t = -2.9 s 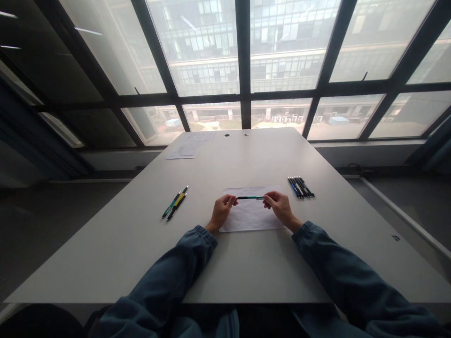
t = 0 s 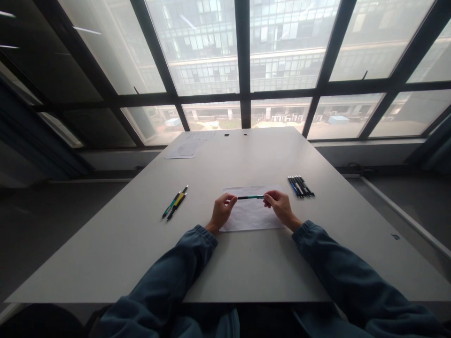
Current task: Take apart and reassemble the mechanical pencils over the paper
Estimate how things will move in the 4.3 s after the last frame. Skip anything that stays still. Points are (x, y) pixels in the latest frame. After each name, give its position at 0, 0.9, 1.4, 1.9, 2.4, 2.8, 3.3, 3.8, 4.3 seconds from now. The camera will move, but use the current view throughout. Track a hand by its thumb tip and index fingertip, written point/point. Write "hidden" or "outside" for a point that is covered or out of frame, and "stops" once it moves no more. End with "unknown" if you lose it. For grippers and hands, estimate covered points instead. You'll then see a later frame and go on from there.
teal and black mechanical pencil: (251, 197) (251, 196) (252, 196) (251, 198) (250, 198) (250, 198) (256, 194) (257, 194) (260, 191)
left hand: (237, 197)/(237, 201) (238, 199)/(238, 196) (237, 198)/(237, 197) (236, 197)/(237, 201) (235, 196)/(235, 207) (235, 196)/(236, 207) (237, 197)/(237, 194) (232, 195)/(232, 193) (227, 193)/(226, 192)
right hand: (265, 195)/(265, 196) (266, 194)/(265, 196) (266, 194)/(265, 196) (265, 195)/(264, 196) (264, 196)/(264, 197) (265, 195)/(265, 196) (269, 192)/(269, 192) (270, 191)/(271, 191) (273, 190)/(273, 190)

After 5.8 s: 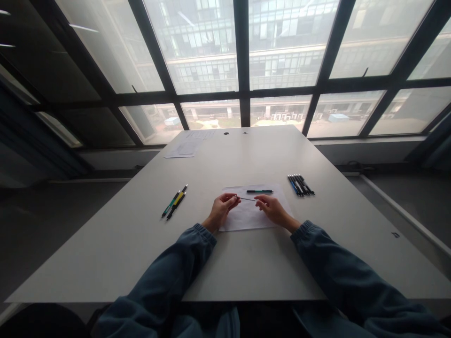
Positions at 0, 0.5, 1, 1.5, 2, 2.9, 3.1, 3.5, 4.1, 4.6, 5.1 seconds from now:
thin inner refill tube: (247, 199) (250, 200) (253, 200) (253, 200) (254, 201) (253, 197) (257, 194) (258, 199) (257, 200) (257, 200) (255, 197)
left hand: (237, 198)/(236, 196) (239, 198)/(241, 200) (239, 204)/(240, 203) (233, 202)/(238, 202) (236, 207)/(240, 205) (239, 201)/(239, 200) (234, 198)/(234, 199) (232, 201)/(233, 201) (232, 202)/(233, 201) (232, 201)/(233, 202) (234, 197)/(235, 197)
right hand: (257, 201)/(254, 199) (258, 203)/(257, 206) (263, 201)/(261, 202) (262, 201)/(260, 203) (262, 201)/(260, 202) (264, 196)/(261, 198) (266, 195)/(264, 196) (266, 199)/(263, 199) (266, 201)/(264, 200) (266, 201)/(265, 202) (264, 197)/(263, 200)

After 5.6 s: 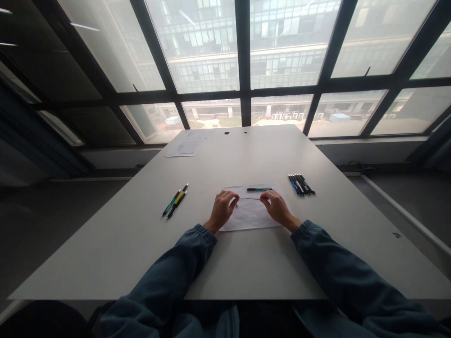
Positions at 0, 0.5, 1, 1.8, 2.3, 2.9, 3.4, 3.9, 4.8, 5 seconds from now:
left hand: (239, 199)/(239, 200) (240, 200)/(241, 201) (242, 201)/(243, 202) (245, 208)/(245, 190) (241, 208)/(238, 200) (237, 205)/(239, 204) (239, 199)/(239, 198) (241, 201)/(241, 199) (243, 203)/(245, 201) (244, 205)/(245, 202)

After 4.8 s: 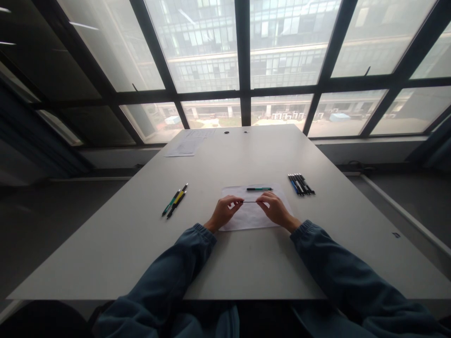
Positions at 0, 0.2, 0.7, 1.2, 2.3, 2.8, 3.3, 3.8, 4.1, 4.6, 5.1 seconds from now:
teal and black mechanical pencil: (259, 189) (259, 189) (259, 189) (258, 189) (261, 192) (263, 191) (258, 196) (252, 198) stops
thin inner refill tube: (249, 202) (249, 202) (247, 203) (245, 198) (239, 191) (239, 192) (241, 197) hidden hidden hidden hidden
left hand: (243, 203)/(245, 201) (244, 205)/(245, 202) (240, 203)/(242, 204) (237, 200)/(238, 200) (231, 194)/(231, 195) (230, 195)/(231, 195) (235, 199)/(236, 198) (237, 200)/(238, 200) stops
right hand: (258, 201)/(256, 204) (258, 202)/(255, 203) (257, 203)/(253, 201) (269, 194)/(263, 188) (268, 195)/(265, 194) (271, 193)/(267, 193) (266, 196)/(262, 195) (261, 199)/(257, 198) stops

